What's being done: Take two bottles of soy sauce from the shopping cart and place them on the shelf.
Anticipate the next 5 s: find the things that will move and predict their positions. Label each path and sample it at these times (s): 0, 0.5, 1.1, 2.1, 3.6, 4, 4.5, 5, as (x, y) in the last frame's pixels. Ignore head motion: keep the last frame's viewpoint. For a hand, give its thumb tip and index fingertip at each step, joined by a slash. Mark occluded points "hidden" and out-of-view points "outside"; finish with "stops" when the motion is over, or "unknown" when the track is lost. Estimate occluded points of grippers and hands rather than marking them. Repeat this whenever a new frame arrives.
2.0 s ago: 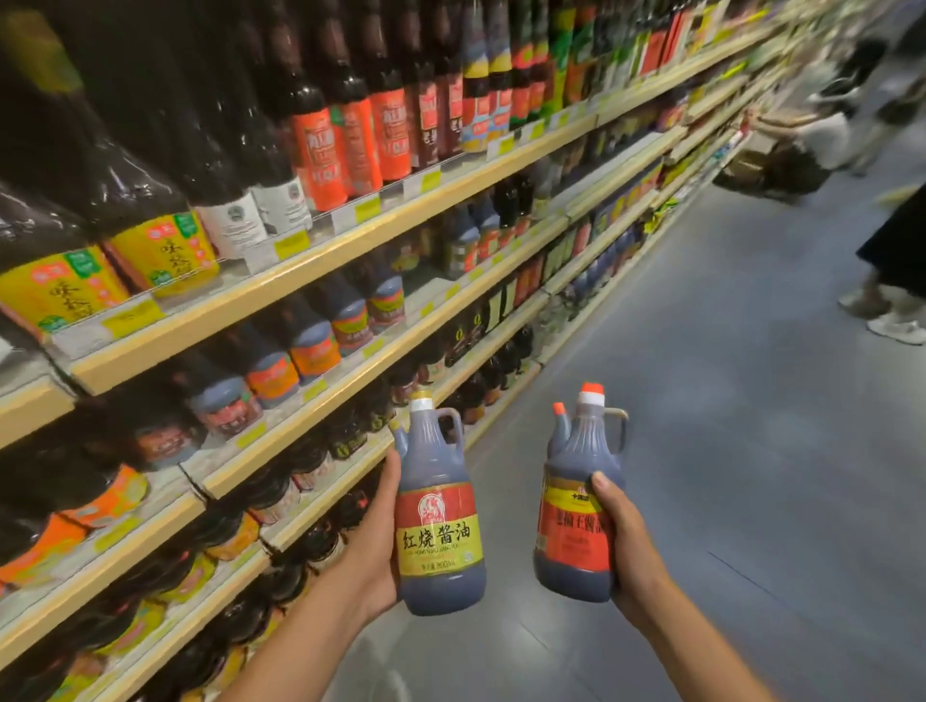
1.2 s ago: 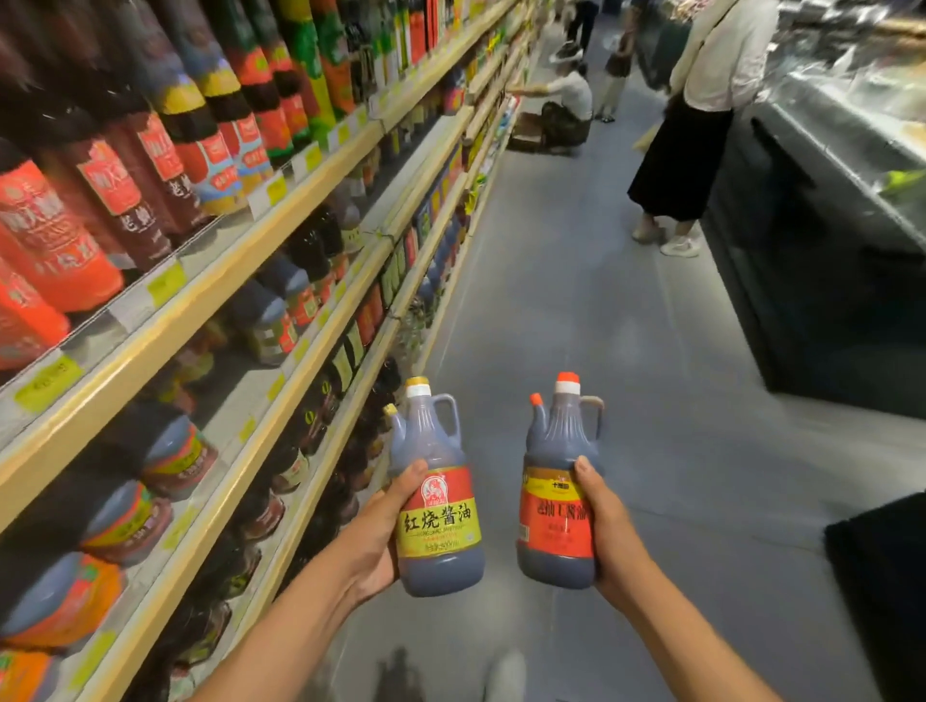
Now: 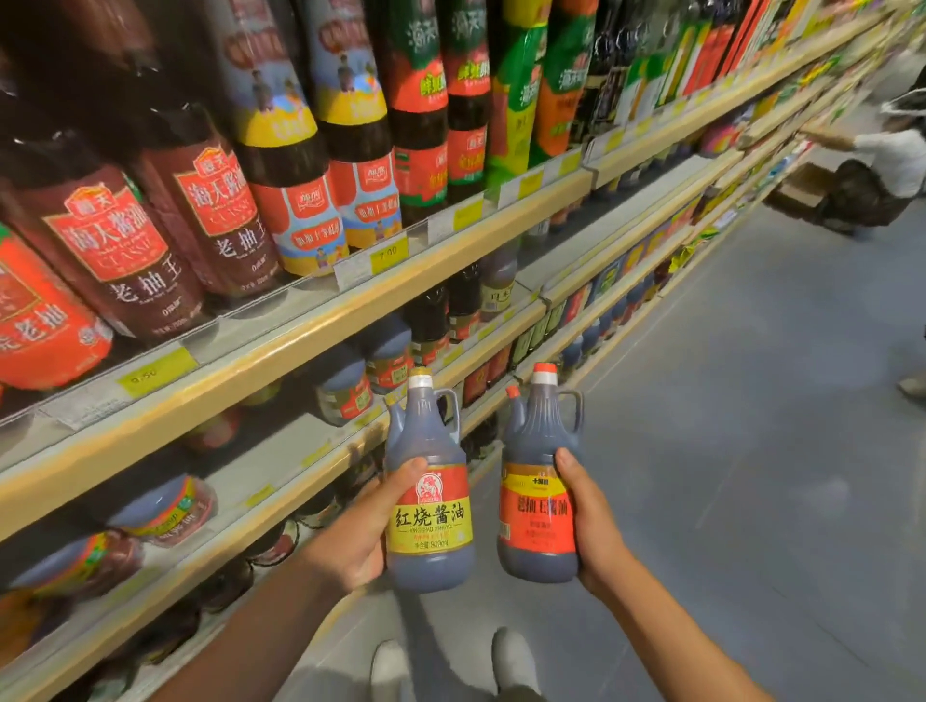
soy sauce jug with yellow cap and red-yellow label: (427, 495) (402, 525) (357, 612) outside (192, 632) (249, 586) (335, 501) (318, 457)
soy sauce jug with red cap and red label: (540, 489) (486, 461) (438, 502) (234, 457) (219, 465) stops
left hand: (441, 469)/(442, 464) (404, 493)/(404, 487) (337, 577)/(350, 564) (111, 700)/(157, 657) (157, 615)/(196, 589) (205, 569)/(244, 550) (298, 473)/(330, 472) (298, 435)/(304, 436)
right hand: (545, 456)/(518, 468) (476, 428)/(450, 451) (429, 508)/(400, 501) (220, 450)/(252, 436) (222, 479)/(251, 468) (271, 475)/(269, 439) (341, 488)/(339, 489) (306, 439)/(310, 442)

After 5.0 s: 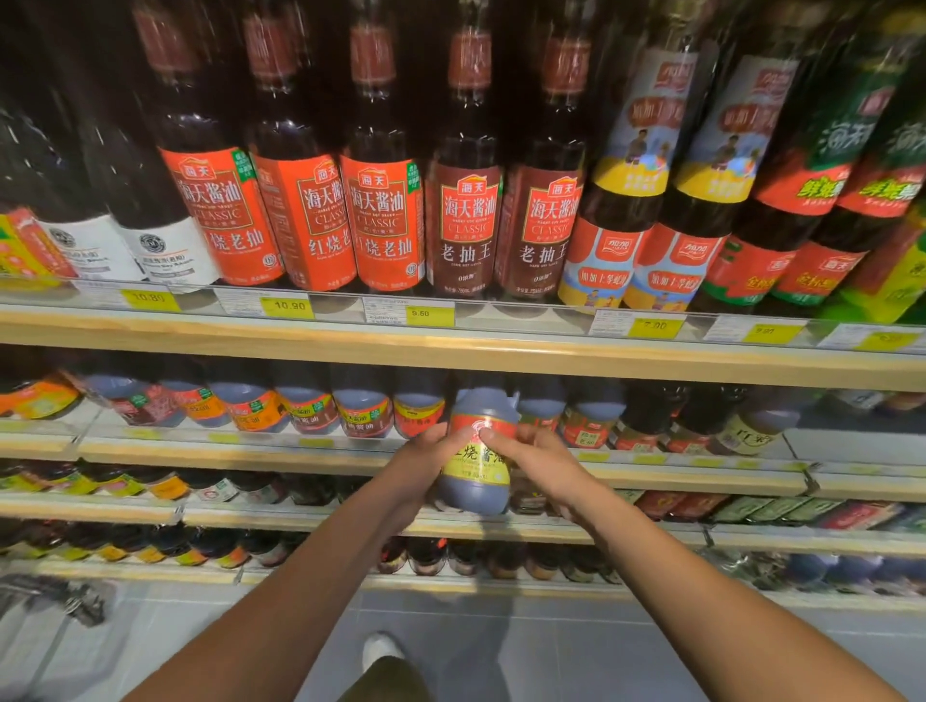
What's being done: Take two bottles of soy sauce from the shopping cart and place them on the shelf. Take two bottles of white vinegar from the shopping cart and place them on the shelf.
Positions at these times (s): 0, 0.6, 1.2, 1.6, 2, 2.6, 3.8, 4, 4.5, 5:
soy sauce jug with yellow cap and red-yellow label: (479, 452) (472, 404) (472, 407) (476, 407) (479, 409) (488, 411) hidden hidden hidden hidden
left hand: (478, 423)/(480, 428) (440, 422)/(446, 398) (443, 451)/(440, 410) (452, 448)/(454, 421) (446, 437)/(460, 412) (459, 461)/(454, 414) outside outside outside outside
right hand: (481, 431)/(482, 436) (469, 414)/(498, 418) (479, 429)/(496, 407) (486, 426)/(502, 414) (494, 418)/(505, 419) (522, 457)/(517, 413) outside outside outside outside

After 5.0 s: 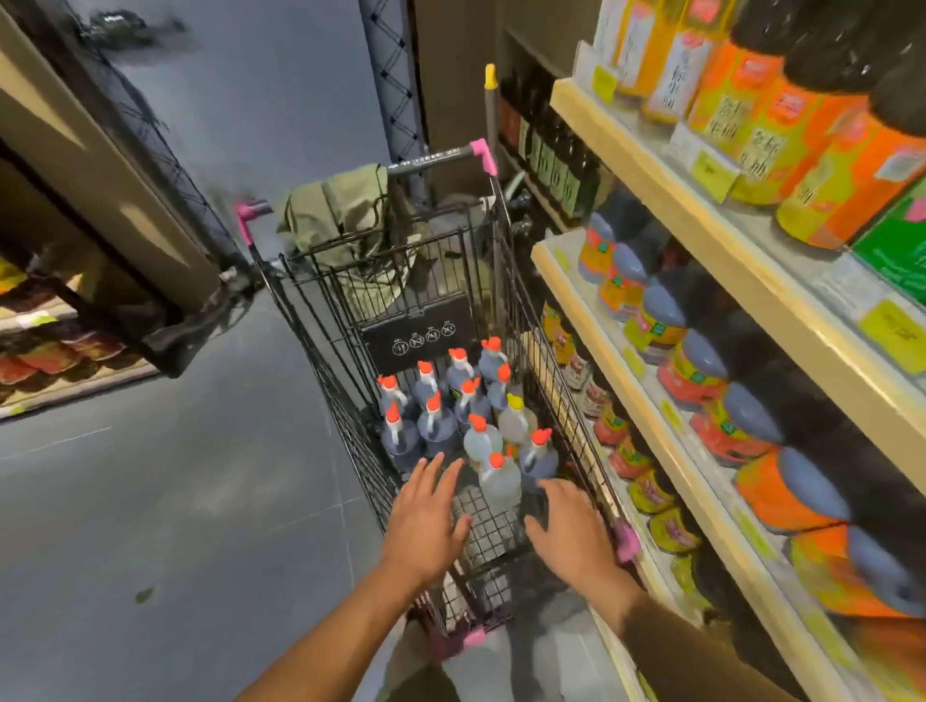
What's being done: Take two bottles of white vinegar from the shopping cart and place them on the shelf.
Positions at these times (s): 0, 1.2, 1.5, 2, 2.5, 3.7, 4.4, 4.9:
white vinegar jug with green label: (499, 482) (474, 464) (451, 444) (431, 416) (431, 412) (482, 409) outside outside
white vinegar jug with orange label: (482, 441) (482, 441) (482, 441) (482, 441) (483, 439) (581, 462) outside hidden
left hand: (471, 507)/(456, 451) (437, 431)/(445, 447) (444, 416)/(457, 438) (420, 370)/(433, 393) (415, 377)/(433, 392) (465, 343)/(514, 379) outside unknown
right hand: (526, 515)/(536, 481) (488, 436)/(482, 445) (476, 375)/(471, 395) (476, 466)/(492, 471) (454, 434)/(494, 433) (574, 442)/(596, 436) outside unknown

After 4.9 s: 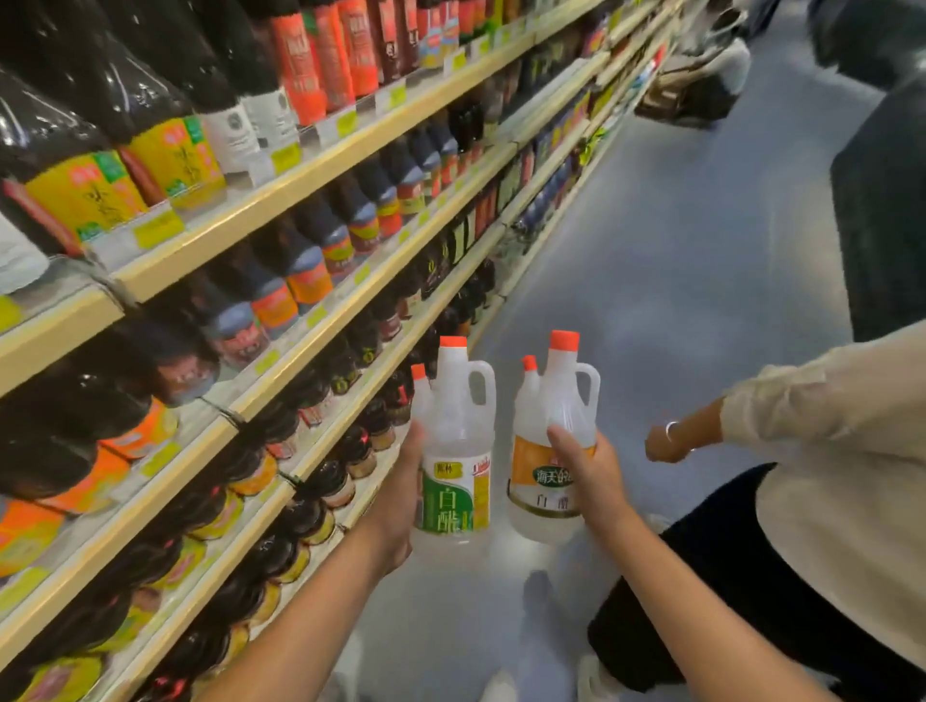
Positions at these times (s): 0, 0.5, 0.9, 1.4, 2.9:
white vinegar jug with green label: (454, 456) (505, 349) (546, 276) (606, 191) (608, 89)
white vinegar jug with orange label: (553, 449) (585, 311) (616, 236) (677, 150) (658, 34)
left hand: (425, 416)/(454, 421) (489, 308)/(516, 334) (536, 244)/(561, 264) (600, 167)/(620, 177) (598, 71)/(604, 87)
right hand: (548, 430)/(542, 417) (581, 329)/(581, 338) (615, 268)/(620, 277) (668, 191)/(668, 199) (649, 59)/(643, 77)

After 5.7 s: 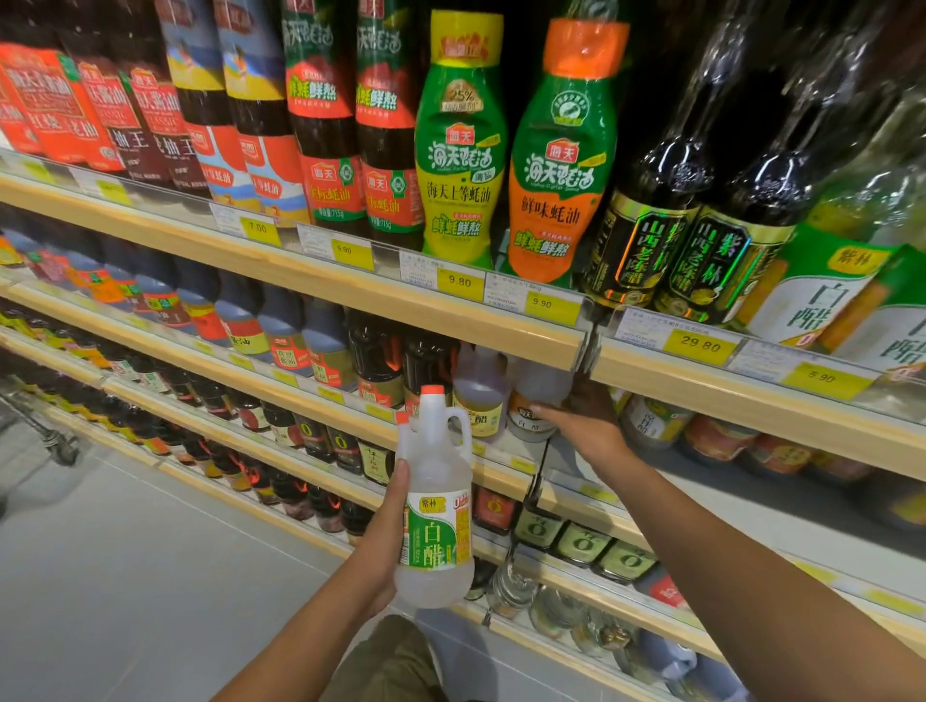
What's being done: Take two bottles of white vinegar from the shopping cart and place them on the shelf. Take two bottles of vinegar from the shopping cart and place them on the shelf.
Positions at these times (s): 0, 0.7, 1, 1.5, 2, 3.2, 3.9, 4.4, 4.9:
white vinegar jug with green label: (434, 510) (583, 567) (620, 548) (609, 449) (603, 433) (615, 432) hidden hidden hidden
left hand: (404, 465)/(449, 476) (562, 513)/(607, 545) (607, 503)/(625, 525) (608, 398)/(589, 418) (581, 407)/(589, 428) (485, 505)/(474, 450) outside outside outside
right hand: (525, 395)/(543, 404) (604, 555)/(590, 544) (626, 552)/(610, 528) (615, 437)/(610, 437) (596, 454)/(614, 421) (525, 537)/(540, 457) (21, 536)/(31, 458) outside outside

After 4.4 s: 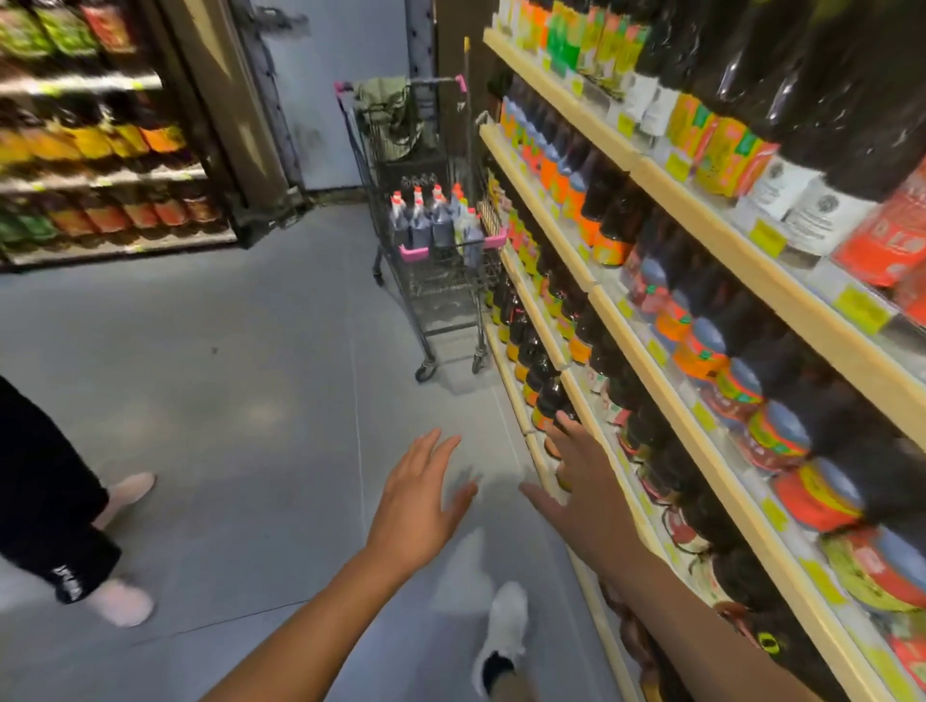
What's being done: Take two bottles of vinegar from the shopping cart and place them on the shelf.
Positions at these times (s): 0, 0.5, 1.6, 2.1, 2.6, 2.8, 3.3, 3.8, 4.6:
dark vinegar jug with red-orange label: (472, 240) (472, 240) (472, 240) (473, 237) (473, 255) (468, 251) (438, 221) (415, 217) (393, 214)
left hand: (473, 482)/(455, 434) (456, 312)/(437, 289) (429, 173)/(425, 169) (431, 189)/(428, 191) (417, 204)/(418, 207) (416, 205)/(418, 206) (408, 195)/(418, 199) (403, 161)/(416, 190) (390, 168)/(397, 186)
right hand: (524, 480)/(543, 423) (493, 308)/(506, 275) (462, 184)/(474, 186) (463, 215)/(470, 207) (466, 226)/(468, 230) (468, 222)/(469, 225) (439, 180)/(441, 184) (420, 154)/(416, 167) (455, 214)/(459, 218)

